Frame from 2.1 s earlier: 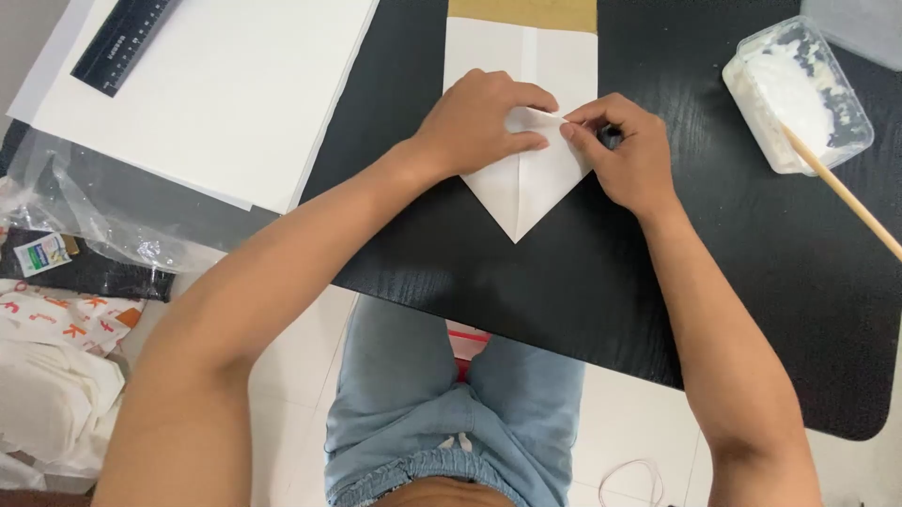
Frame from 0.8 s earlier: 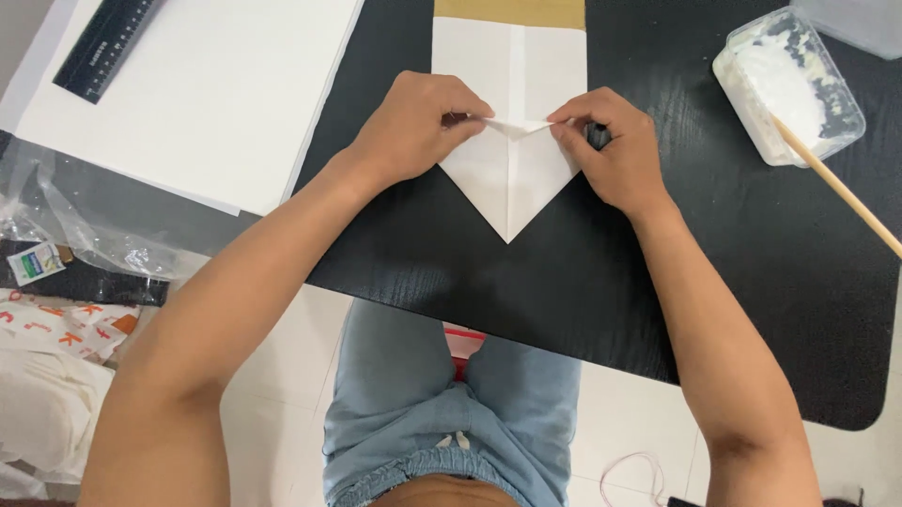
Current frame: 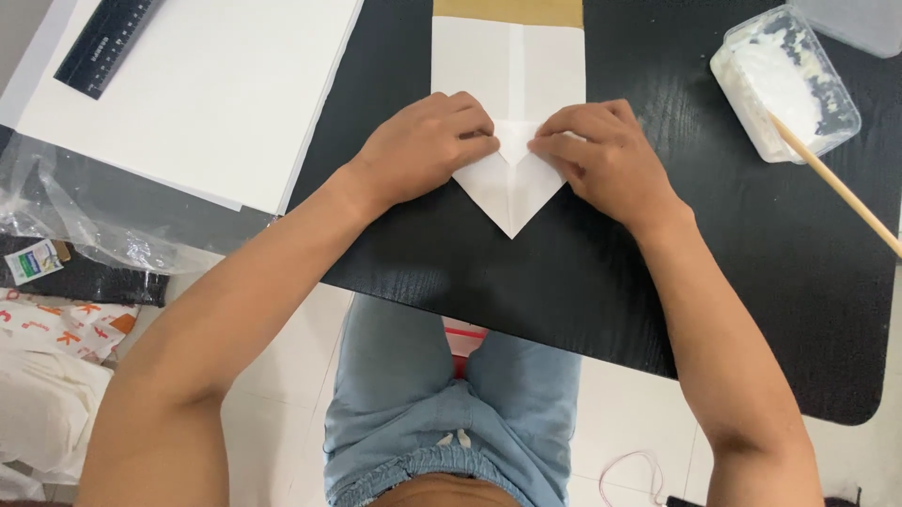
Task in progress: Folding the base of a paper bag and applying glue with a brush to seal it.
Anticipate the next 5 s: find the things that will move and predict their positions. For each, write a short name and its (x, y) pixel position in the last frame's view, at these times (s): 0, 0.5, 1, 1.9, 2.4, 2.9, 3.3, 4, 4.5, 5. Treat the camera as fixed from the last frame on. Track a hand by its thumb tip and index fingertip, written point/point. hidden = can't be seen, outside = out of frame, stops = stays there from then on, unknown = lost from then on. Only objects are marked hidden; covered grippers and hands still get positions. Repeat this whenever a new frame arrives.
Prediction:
wooden-handled glue brush: (826, 173) (826, 173) (826, 173) (885, 65) (875, 62) (868, 88) (686, 222) (565, 227) (567, 231) (730, 107)
left hand: (472, 138)/(485, 143) (476, 144)/(489, 164) (471, 132)/(488, 113) (472, 125)/(490, 112) (474, 127)/(487, 113) (470, 120)/(476, 122) (472, 119)/(480, 119) (473, 119)/(482, 118) (471, 121)/(482, 120) (455, 113)/(478, 97)
right hand: (549, 145)/(534, 147) (543, 162)/(523, 171) (762, 216)/(761, 207) outside outside/(894, 53) outside/(869, 127) (693, 212)/(699, 210) (579, 221)/(585, 223) (579, 223)/(582, 220) (762, 111)/(757, 112)

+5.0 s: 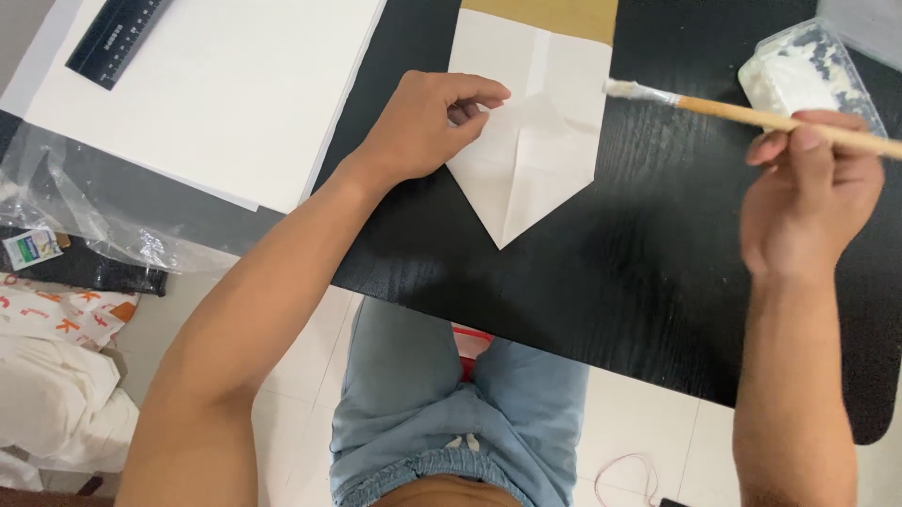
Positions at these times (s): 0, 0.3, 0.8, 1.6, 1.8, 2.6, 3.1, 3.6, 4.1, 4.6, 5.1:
wooden-handled glue brush: (782, 123) (748, 82) (731, 91) (727, 91) (745, 100) (653, 236) (625, 241) (640, 230) (621, 238) (643, 225) (637, 233)
left hand: (482, 113)/(507, 97) (483, 113)/(506, 102) (482, 114)/(507, 102) (485, 115)/(506, 103) (485, 115)/(506, 103) (493, 122)/(503, 119) (493, 125)/(504, 122) (491, 134)/(503, 119) stops
right hand: (802, 125)/(796, 126) (765, 73)/(758, 78) (733, 83)/(730, 85) (730, 85)/(730, 86) (745, 91)/(745, 92) (635, 213)/(636, 215) (605, 224)/(605, 219) (613, 220)/(618, 202) (594, 221)/(600, 208) (613, 208)/(618, 186) (603, 210)/(612, 192)

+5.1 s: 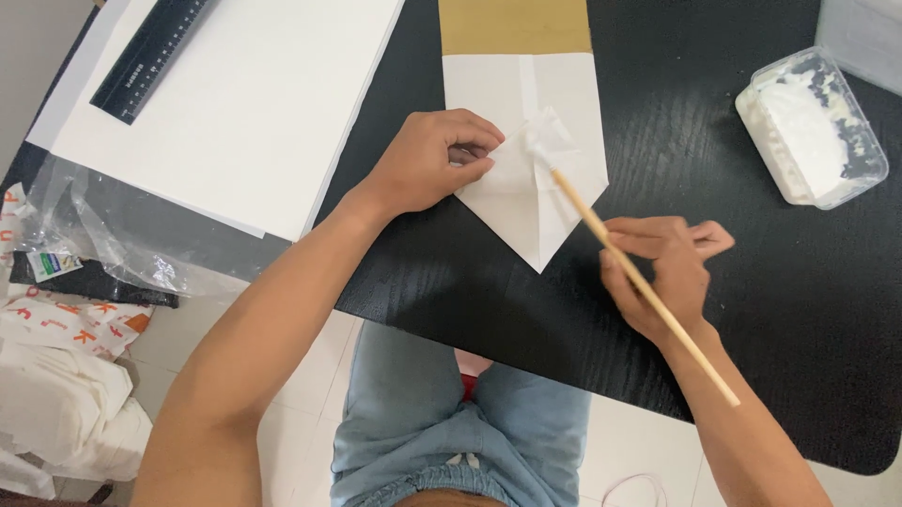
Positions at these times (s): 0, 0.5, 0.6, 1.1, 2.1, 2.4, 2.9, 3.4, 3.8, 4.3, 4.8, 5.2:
wooden-handled glue brush: (627, 266) (619, 266) (631, 256) (608, 270) (748, 187) (749, 101) (716, 104) (708, 106) (706, 108) (720, 117) (729, 120) (713, 118)
left hand: (490, 164)/(501, 147) (490, 164)/(501, 147) (490, 163)/(500, 146) (489, 164)/(499, 147) (476, 156)/(496, 137) (460, 154)/(487, 132) (460, 154)/(489, 130) (460, 152)/(489, 131) (464, 153)/(490, 130) stops
right hand: (596, 239)/(605, 222) (588, 240)/(599, 223) (598, 237)/(609, 215) (581, 243)/(589, 223) (725, 181)/(728, 169) (751, 94)/(747, 99) (705, 93)/(693, 98) (702, 94)/(691, 98) (702, 98)/(693, 99) (704, 106)/(696, 111) (708, 108)/(698, 115) (707, 108)/(697, 106)

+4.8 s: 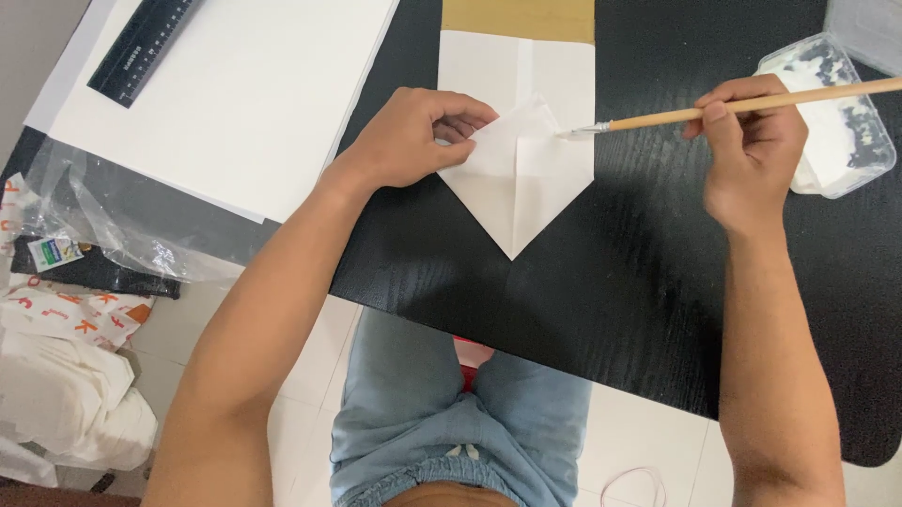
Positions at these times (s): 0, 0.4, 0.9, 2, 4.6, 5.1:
wooden-handled glue brush: (736, 107) (720, 104) (706, 205) (699, 224) outside (882, 214)
right hand: (714, 95)/(705, 102) (714, 94)/(704, 92) (654, 160)/(649, 184) (630, 163)/(635, 182) outside (866, 214)/(881, 210)

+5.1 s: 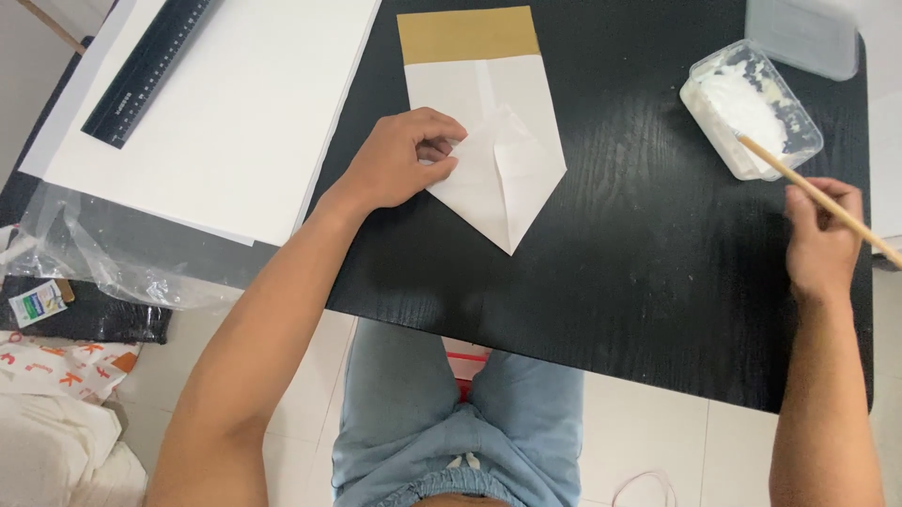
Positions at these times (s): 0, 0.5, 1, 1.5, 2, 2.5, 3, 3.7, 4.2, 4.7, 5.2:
left hand: (452, 160)/(466, 140) (452, 161)/(465, 142) (453, 161)/(465, 139) (451, 158)/(466, 139) (453, 153)/(468, 153) (466, 169)/(476, 174) (477, 171)/(476, 177) (476, 172)/(476, 185) (478, 175)/(475, 189) (474, 175)/(477, 185) (471, 176)/(480, 184)
right hand: (799, 190)/(810, 186) (735, 245)/(752, 249) (608, 188)/(607, 173) (529, 153)/(524, 135) (529, 160)/(522, 160) (523, 175)/(513, 178) (523, 176)/(512, 179) (514, 182)/(504, 187) (512, 184)/(503, 191) (532, 169)/(516, 173) (522, 205)/(505, 200)

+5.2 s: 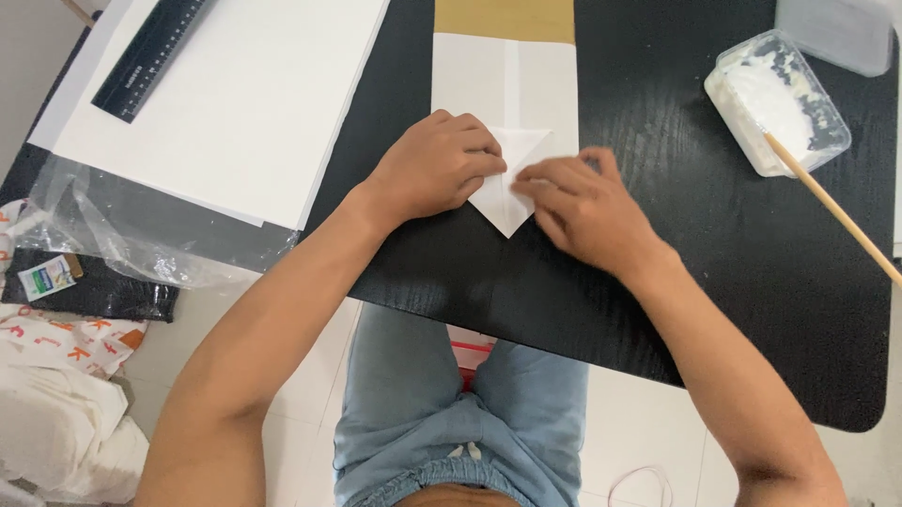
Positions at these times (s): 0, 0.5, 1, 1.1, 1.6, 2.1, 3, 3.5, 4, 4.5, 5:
left hand: (486, 165)/(494, 174) (468, 206)/(473, 200) (471, 241)/(485, 233) (474, 237)/(487, 235) (474, 222)/(484, 206) (493, 226)/(489, 206) (497, 231)/(491, 213) (497, 226)/(501, 199) (498, 225)/(496, 214) (496, 225)/(486, 218) (493, 225)/(483, 219)
right hand: (537, 197)/(520, 191) (538, 236)/(520, 222) (533, 247)/(516, 241) (531, 245)/(515, 241) (529, 219)/(523, 211) (522, 224)/(525, 218) (512, 233)/(513, 224) (501, 234)/(505, 226) (513, 226)/(516, 224) (533, 217)/(535, 204) (536, 218)/(513, 206)

